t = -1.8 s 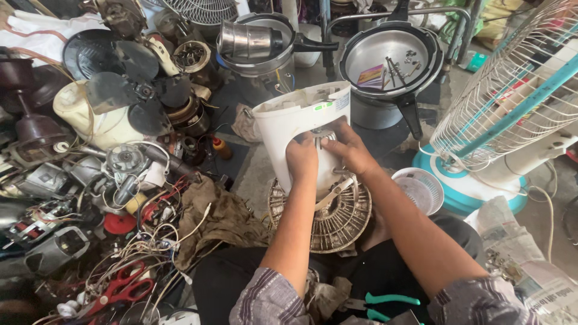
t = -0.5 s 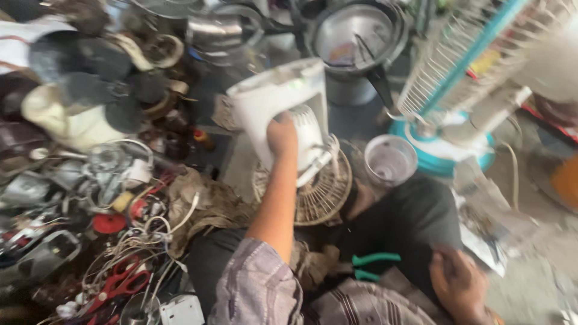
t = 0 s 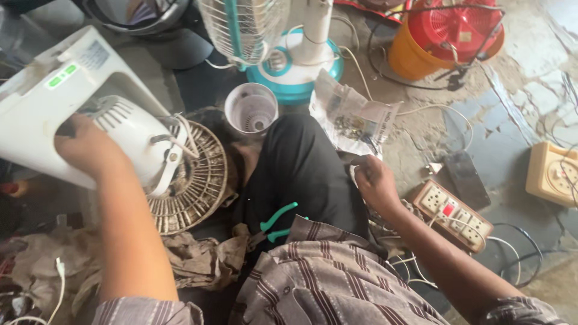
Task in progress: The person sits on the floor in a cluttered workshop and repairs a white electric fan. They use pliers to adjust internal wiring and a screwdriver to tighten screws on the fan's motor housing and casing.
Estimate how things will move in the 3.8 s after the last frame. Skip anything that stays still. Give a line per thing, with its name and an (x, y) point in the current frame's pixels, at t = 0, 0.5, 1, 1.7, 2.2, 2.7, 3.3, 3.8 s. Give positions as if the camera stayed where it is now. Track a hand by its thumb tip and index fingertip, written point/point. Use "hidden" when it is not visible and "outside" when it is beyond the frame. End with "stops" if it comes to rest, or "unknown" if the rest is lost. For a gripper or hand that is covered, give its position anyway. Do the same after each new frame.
white electric fan: (104, 135) (110, 138) (107, 142) (111, 139) (126, 143) (114, 151) (114, 149) (109, 148)
left hand: (72, 114)/(60, 113) (65, 121)/(48, 121) (83, 122)/(86, 129) (89, 127)/(79, 127) (78, 125)/(82, 120) (89, 132)/(95, 129) (88, 136)/(97, 129) (90, 136)/(92, 127)
right hand: (359, 169)/(356, 163) (375, 139)/(371, 134) (368, 130)/(374, 131) (102, 104)/(105, 92) (127, 112)/(129, 99) (129, 146)/(120, 131) (135, 172)/(132, 121) (138, 158)/(121, 126)

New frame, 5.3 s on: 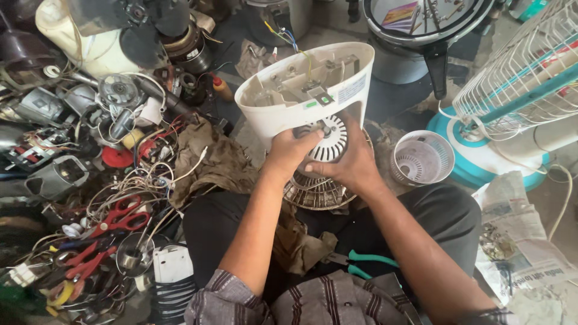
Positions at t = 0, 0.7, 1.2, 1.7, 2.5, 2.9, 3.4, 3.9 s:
left hand: (321, 134)/(319, 116) (325, 125)/(315, 110) (295, 122)/(291, 107) (293, 125)/(295, 117) (305, 127)/(306, 116) (308, 125)/(307, 114) (303, 131)/(310, 127) (305, 132)/(311, 124)
right hand: (309, 170)/(342, 113) (307, 164)/(336, 126) (310, 172)/(339, 120) (316, 163)/(338, 122) (325, 152)/(332, 135) (370, 145)/(386, 136) (363, 170)/(372, 159) (452, 238)/(471, 233)

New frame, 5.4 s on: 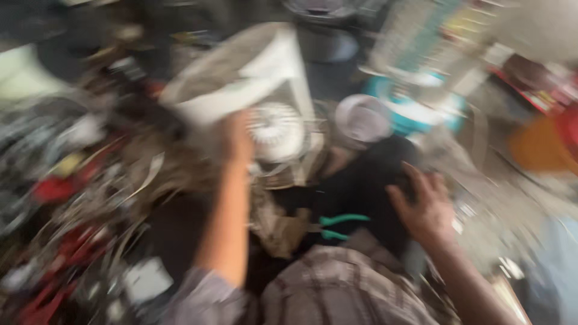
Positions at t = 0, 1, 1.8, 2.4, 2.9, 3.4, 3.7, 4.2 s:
white electric fan: (253, 108) (216, 125) (246, 102) (247, 104) (265, 124) (244, 132) (244, 124) (258, 92)
yellow-handled screwdriver: hidden (170, 234) (170, 234) (170, 234) (170, 234) (170, 234) (193, 233) (273, 207)
left hand: (247, 120)/(246, 108) (208, 100)/(234, 101) (223, 91)/(249, 86) (223, 96)/(243, 83) (270, 103)/(247, 80) (268, 108)/(269, 104) (263, 103)/(274, 111) (235, 79)/(268, 105)
right hand: (398, 189)/(409, 171) (279, 174)/(278, 163) (261, 201)/(251, 190) (278, 194)/(267, 182) (205, 243)/(186, 235) (174, 231)/(164, 228) (172, 220)/(171, 213) (257, 216)/(246, 205)

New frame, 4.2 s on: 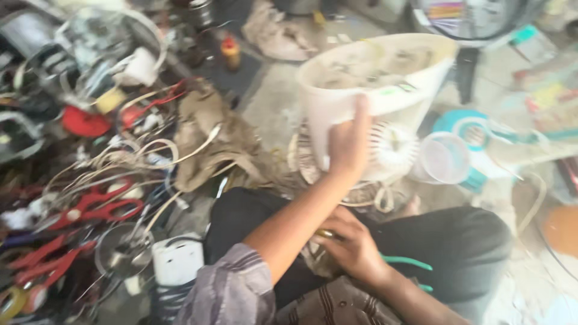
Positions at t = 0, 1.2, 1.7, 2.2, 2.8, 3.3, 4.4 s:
white electric fan: (375, 122) (369, 124) (364, 121) (363, 119) (359, 117) stops
yellow-handled screwdriver: (323, 234) (430, 139) (422, 125) (423, 126) (429, 117) (413, 125) hidden
left hand: (364, 102)/(372, 137) (350, 101)/(343, 81) (345, 100)/(340, 87) (348, 99)/(320, 78) (344, 98)/(328, 86) (346, 100)/(332, 83) (345, 98)/(347, 93)
right hand: (321, 242)/(314, 226) (475, 135)/(459, 126) (448, 94)/(449, 90) (442, 133)/(452, 121) (438, 132)/(450, 116) (417, 144)/(431, 127) (411, 143)/(386, 127)

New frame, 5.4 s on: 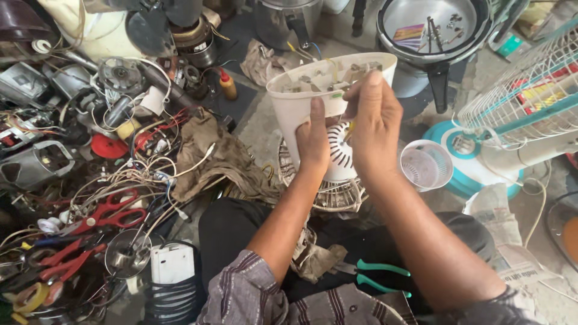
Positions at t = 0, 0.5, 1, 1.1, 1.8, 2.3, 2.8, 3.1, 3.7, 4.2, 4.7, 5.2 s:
white electric fan: (330, 126) (329, 126) (329, 127) (329, 125) (342, 127) (343, 123) (344, 131) (343, 128) (339, 130) (336, 130) stops
yellow-handled screwdriver: (350, 129) (350, 109) hidden hidden hidden hidden (389, 248) hidden hidden hidden hidden hidden
right hand: (374, 78)/(348, 104) (366, 74)/(337, 108) (351, 90)/(327, 121) (369, 86)/(339, 118) (346, 169)/(366, 122) (345, 169)/(368, 119) (330, 215)/(336, 202) (327, 207)/(332, 200) (359, 155)/(359, 138) (362, 155)/(361, 141) (354, 149)/(352, 135) (352, 151)/(352, 137)

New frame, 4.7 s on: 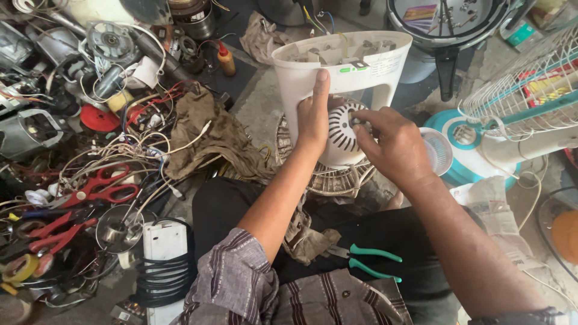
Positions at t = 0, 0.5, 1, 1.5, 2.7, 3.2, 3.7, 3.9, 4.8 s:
white electric fan: (336, 108) (337, 111) (337, 108) (335, 105) (353, 103) (351, 104) (356, 101) (353, 102) (340, 107)
left hand: (319, 75)/(341, 88) (324, 81)/(341, 86) (326, 80)/(341, 82) (322, 83)/(338, 82) (350, 118)/(350, 103) (339, 112)/(342, 99) (341, 110)/(345, 100) (340, 105)/(343, 95) (333, 100)/(323, 88)
right hand: (357, 129)/(356, 115) (354, 132)/(356, 116) (353, 132)/(352, 116) (350, 134)/(367, 120) (350, 153)/(378, 105) (364, 139)/(389, 103) (386, 108)/(436, 53) (382, 106)/(439, 38) (380, 102)/(405, 35)

